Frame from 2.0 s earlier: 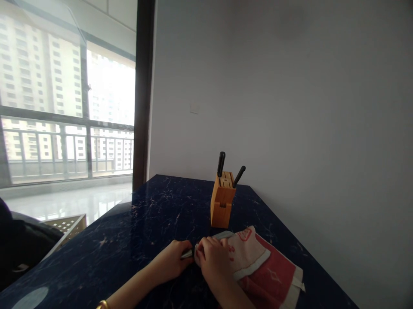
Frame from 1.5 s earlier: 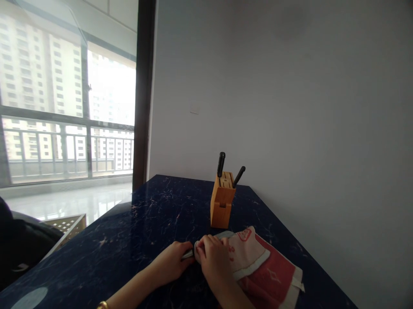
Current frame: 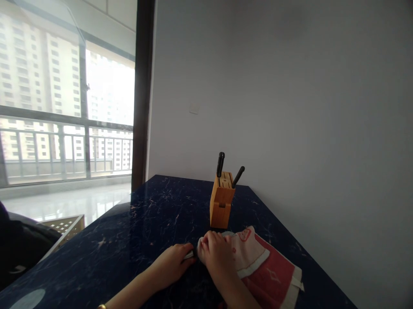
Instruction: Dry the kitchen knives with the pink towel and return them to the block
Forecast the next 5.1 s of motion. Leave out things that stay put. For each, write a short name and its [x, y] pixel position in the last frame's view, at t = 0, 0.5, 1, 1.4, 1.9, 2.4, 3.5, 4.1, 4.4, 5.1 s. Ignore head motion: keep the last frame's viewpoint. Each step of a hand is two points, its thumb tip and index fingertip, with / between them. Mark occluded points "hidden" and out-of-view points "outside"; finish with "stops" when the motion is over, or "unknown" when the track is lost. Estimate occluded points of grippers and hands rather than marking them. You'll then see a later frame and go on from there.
large kitchen knife with black and silver handle: [204, 245] [203, 245] [202, 242] [203, 244] [203, 243] [203, 243] [180, 214] [184, 217] [177, 225] [176, 228]
left hand: [194, 258]/[193, 261] [194, 258]/[192, 261] [193, 255]/[191, 258] [193, 257]/[191, 260] [192, 256]/[191, 259] [192, 257]/[192, 259] [178, 221]/[186, 227] [191, 233]/[199, 227] [186, 228]/[192, 232] [179, 224]/[173, 245]
right hand: [208, 241]/[204, 243] [226, 231]/[222, 234] [230, 230]/[226, 233] [208, 242]/[204, 246] [205, 247]/[199, 253] [204, 247]/[198, 251] [193, 252]/[194, 253] [199, 248]/[195, 246] [208, 243]/[203, 242] [210, 241]/[209, 229]

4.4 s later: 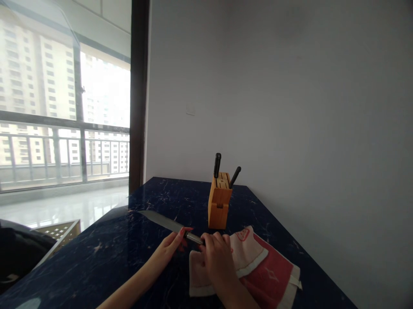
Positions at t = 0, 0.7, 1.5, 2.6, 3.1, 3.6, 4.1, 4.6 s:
large kitchen knife with black and silver handle: [174, 227] [173, 230] [172, 233] [181, 244] stops
left hand: [183, 230]/[190, 234] [177, 226]/[170, 248] [182, 229]/[180, 248] [191, 243]/[195, 243] unknown
right hand: [205, 244]/[201, 243] [208, 242]/[207, 230] [217, 244]/[210, 248] [203, 240]/[199, 241] [207, 240]/[201, 239] stops

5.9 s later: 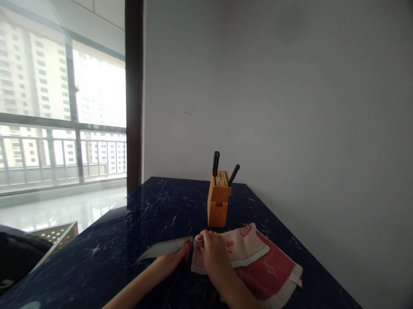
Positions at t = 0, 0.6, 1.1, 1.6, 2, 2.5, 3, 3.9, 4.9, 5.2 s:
large kitchen knife with black and silver handle: [180, 245] [181, 246] [182, 245] [181, 244] [180, 244] [177, 239] [178, 242] [181, 246] [175, 238] [174, 238]
left hand: [190, 243]/[192, 252] [189, 243]/[187, 259] [188, 243]/[184, 262] unknown
right hand: [207, 244]/[199, 241] [210, 239]/[204, 239] [215, 235]/[212, 237] [210, 238]/[204, 240] [208, 241]/[202, 242] [222, 233]/[216, 234] [219, 237]/[214, 236] [205, 244]/[199, 242] [215, 240]/[210, 237] [204, 247]/[205, 241]

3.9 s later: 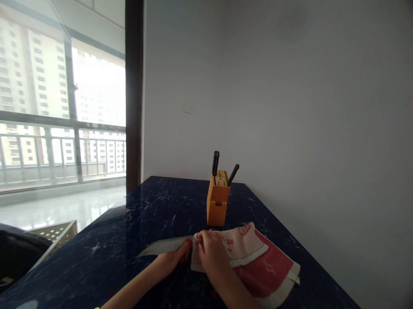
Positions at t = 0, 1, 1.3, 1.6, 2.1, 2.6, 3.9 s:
large kitchen knife with black and silver handle: [180, 244] [175, 236] [173, 236] [174, 233] [179, 219] [176, 230] [180, 238]
left hand: [189, 241]/[189, 256] [182, 230]/[176, 252] [179, 232]/[173, 251] [179, 228]/[172, 249] [182, 228]/[182, 219] [179, 228]/[182, 227] [185, 232]/[187, 239]
right hand: [204, 242]/[198, 241] [214, 238]/[209, 235] [203, 245]/[204, 239] [203, 242]/[204, 243] [205, 242]/[204, 246] [203, 245]/[204, 253] [206, 245]/[204, 245]

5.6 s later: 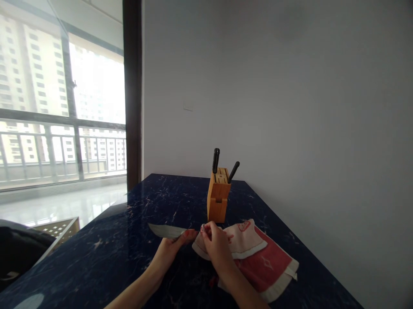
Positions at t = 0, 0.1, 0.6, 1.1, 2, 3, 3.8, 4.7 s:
left hand: [190, 231]/[194, 229] [191, 232]/[195, 230] [191, 233]/[195, 230] [190, 231]/[195, 230] [191, 233]/[194, 230] [190, 232]/[194, 231] [183, 227]/[186, 228] [183, 226]/[186, 226]
right hand: [205, 230]/[202, 230] [204, 233]/[200, 232] [204, 237]/[199, 232] [207, 233]/[203, 234] [207, 233]/[202, 234] [205, 238]/[198, 235] [211, 234]/[205, 233] [217, 233]/[209, 231]

